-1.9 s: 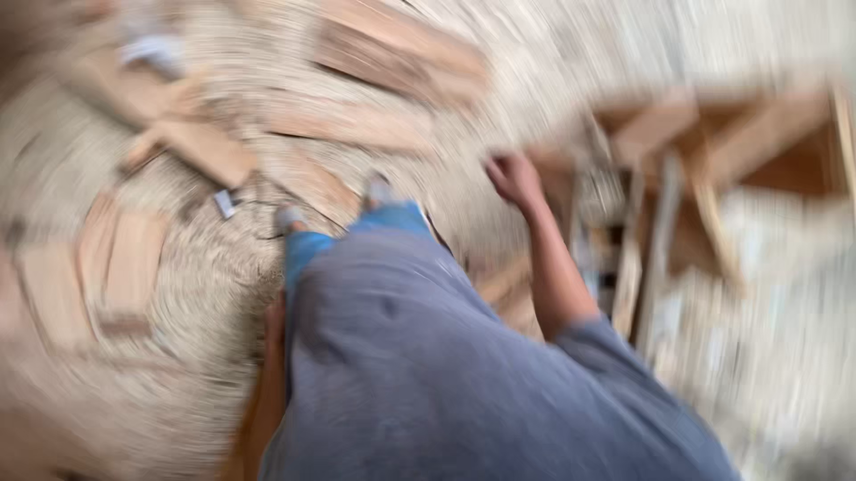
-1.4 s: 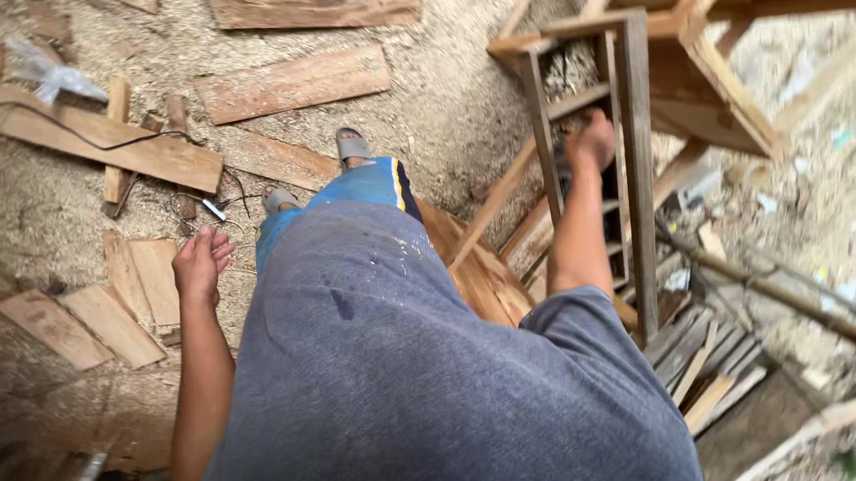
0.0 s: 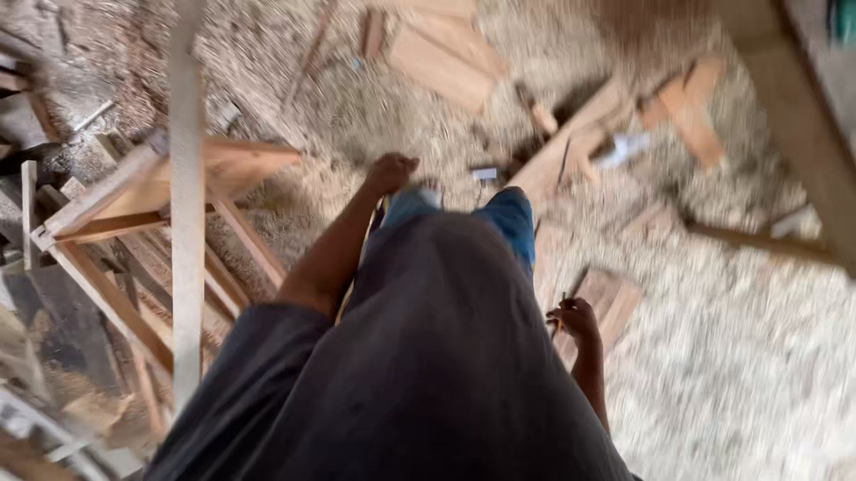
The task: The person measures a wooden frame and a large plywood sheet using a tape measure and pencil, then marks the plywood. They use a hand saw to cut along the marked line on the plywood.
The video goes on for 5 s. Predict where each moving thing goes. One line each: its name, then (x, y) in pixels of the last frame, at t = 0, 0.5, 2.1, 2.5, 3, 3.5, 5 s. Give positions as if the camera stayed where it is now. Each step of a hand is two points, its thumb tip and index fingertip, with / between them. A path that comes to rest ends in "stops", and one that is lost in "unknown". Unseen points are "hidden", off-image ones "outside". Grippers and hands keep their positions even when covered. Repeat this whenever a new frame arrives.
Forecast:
red and yellow tape measure: hidden hidden outside outside (395, 66) (452, 264) outside
orange pencil: (555, 318) (546, 90) outside outside (383, 112) (393, 348) outside
left hand: (426, 154)/(415, 168) (368, 101)/(373, 123) outside outside (384, 75)/(391, 81) (504, 193)/(504, 180) outside
right hand: (550, 303)/(556, 299) (536, 90)/(540, 89) outside outside (383, 86)/(375, 91) (404, 343)/(400, 337) outside

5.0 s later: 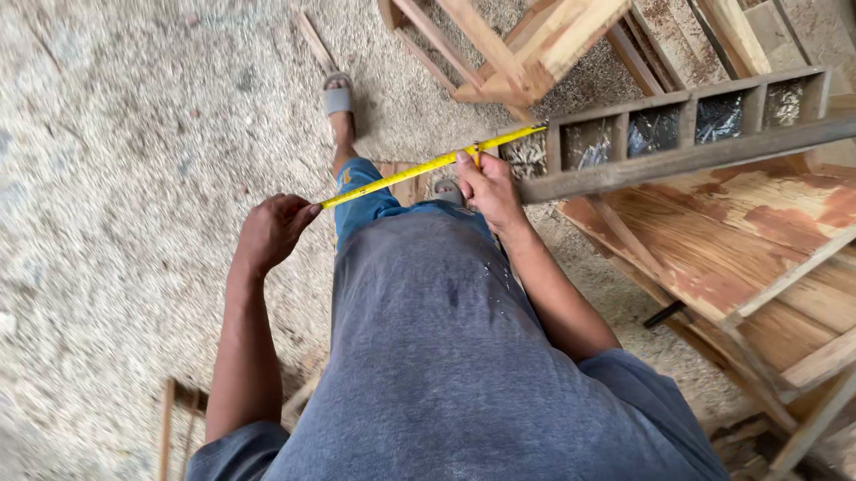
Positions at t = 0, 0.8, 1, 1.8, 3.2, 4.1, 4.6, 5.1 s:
red and yellow tape measure: (421, 168) outside outside (469, 12) outside outside (468, 3) outside
orange pencil: (477, 156) (554, 157) (561, 143) (555, 128) (573, 120) (576, 121) (578, 128) (579, 114)
left hand: (317, 207)/(308, 207) outside outside outside outside outside outside outside
right hand: (461, 155)/(461, 176) (545, 132)/(538, 135) (556, 120)/(556, 120) (545, 106)/(544, 113) (561, 98)/(557, 109) (560, 97)/(560, 102) (565, 107)/(565, 107) (571, 88)/(565, 91)

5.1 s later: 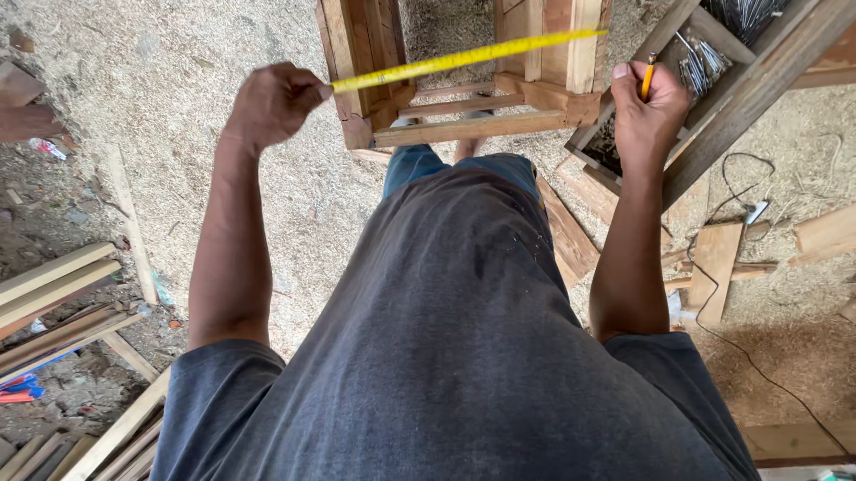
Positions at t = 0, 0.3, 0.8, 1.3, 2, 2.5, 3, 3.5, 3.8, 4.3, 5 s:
red and yellow tape measure: (461, 59) (386, 20) (435, 41) (424, 54) (456, 94) (426, 93) (419, 90) (432, 98) (444, 100) (418, 96) (429, 104)
orange pencil: (647, 79) (585, 139) (514, 34) (505, 35) (543, 251) (509, 252) (550, 275) (480, 258) (477, 245) (404, 186) hidden
left hand: (327, 91)/(322, 93) (300, 50)/(295, 51) (296, 80)/(288, 81) (292, 115)/(286, 119) (337, 108)/(331, 110) (341, 104)/(334, 107) (343, 103)/(333, 105) (339, 108)/(341, 111) (339, 111)/(343, 112) (369, 133)/(384, 137) outside
right hand: (617, 67)/(613, 72) (563, 128)/(560, 131) (499, 32)/(478, 19) (487, 36)/(463, 30) (535, 241)/(524, 231) (501, 247)/(493, 238) (538, 268)/(531, 259) (471, 251)/(465, 248) (467, 239)/(460, 233) (372, 180)/(384, 164) (443, 254)/(440, 257)

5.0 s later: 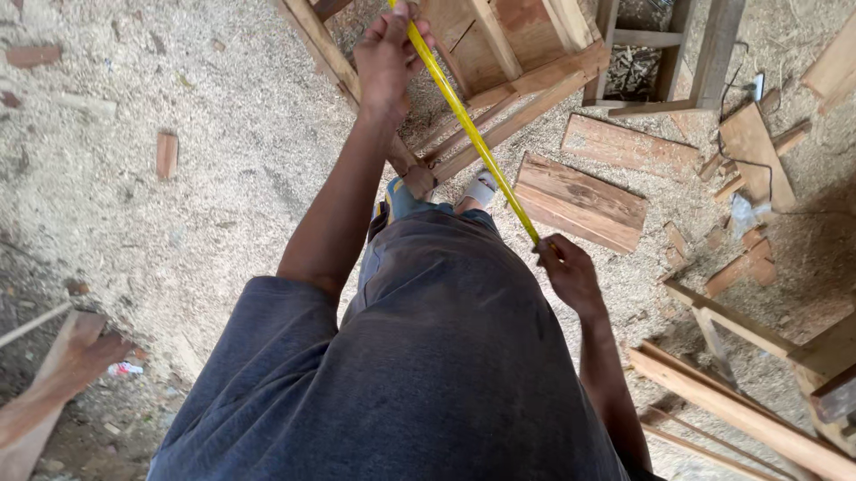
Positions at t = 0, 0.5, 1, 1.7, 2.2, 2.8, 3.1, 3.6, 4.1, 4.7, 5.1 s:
red and yellow tape measure: (465, 120) (478, 112) (485, 120) (479, 106) (499, 139) (486, 122) (487, 71) (749, 91) outside outside outside
orange pencil: hidden hidden hidden hidden hidden hidden hidden (680, 221) (826, 220) outside outside
left hand: (402, 9)/(415, 18) outside unknown
right hand: (539, 244)/(536, 250) (553, 241)/(554, 251) (559, 225)/(561, 236) (559, 230)/(562, 240) (559, 226)/(563, 234) (544, 215)/(545, 221) (523, 157)/(516, 162) (681, 226)/(662, 221) (825, 209)/(802, 200) outside outside

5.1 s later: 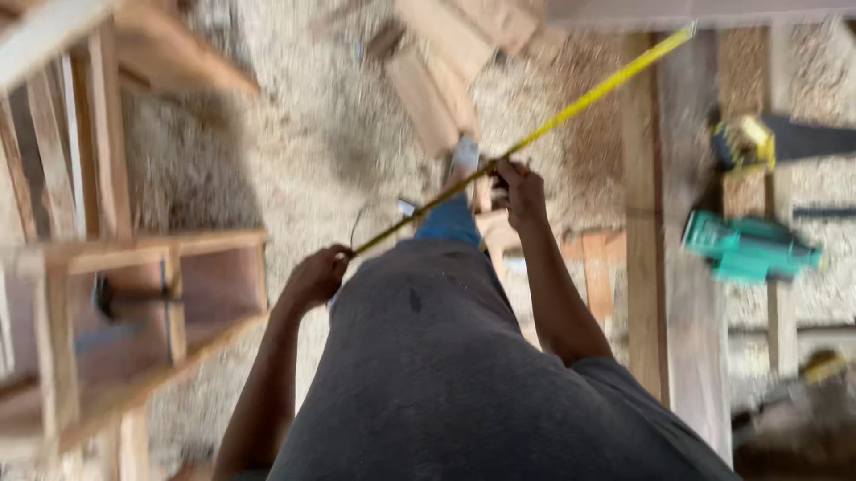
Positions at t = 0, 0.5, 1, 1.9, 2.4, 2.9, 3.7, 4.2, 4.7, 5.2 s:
red and yellow tape measure: (515, 147) (546, 35) (547, 9) outside (613, 5) (611, 4) (606, 17) (599, 21) stops
orange pencil: (523, 168) (522, 64) (648, 53) (639, 25) (638, 32) (637, 28) outside (727, 5) (718, 6) (709, 12)
left hand: (352, 251)/(350, 253) (446, 70)/(434, 83) (449, 9)/(435, 21) (525, 13)/(517, 18) (519, 17)/(520, 24) (519, 16)/(520, 21) (521, 16)/(519, 23) (516, 13)/(515, 19) stops
right hand: (498, 161)/(490, 163) (512, 54)/(504, 68) (646, 42)/(651, 31) (641, 18)/outside (640, 22)/outside (640, 20)/outside outside/(715, 3) outside/(709, 4) outside/(699, 7) (703, 11)/(697, 13)

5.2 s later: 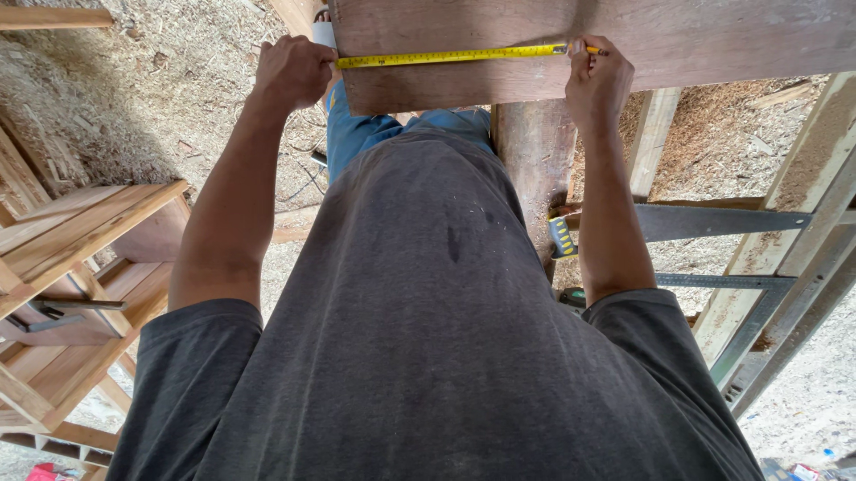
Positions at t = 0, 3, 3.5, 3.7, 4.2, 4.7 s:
red and yellow tape measure: (448, 56) outside outside outside outside outside
orange pencil: (591, 51) hidden hidden hidden (581, 169) (312, 100)
left hand: (323, 61)/(335, 61) outside outside outside outside outside

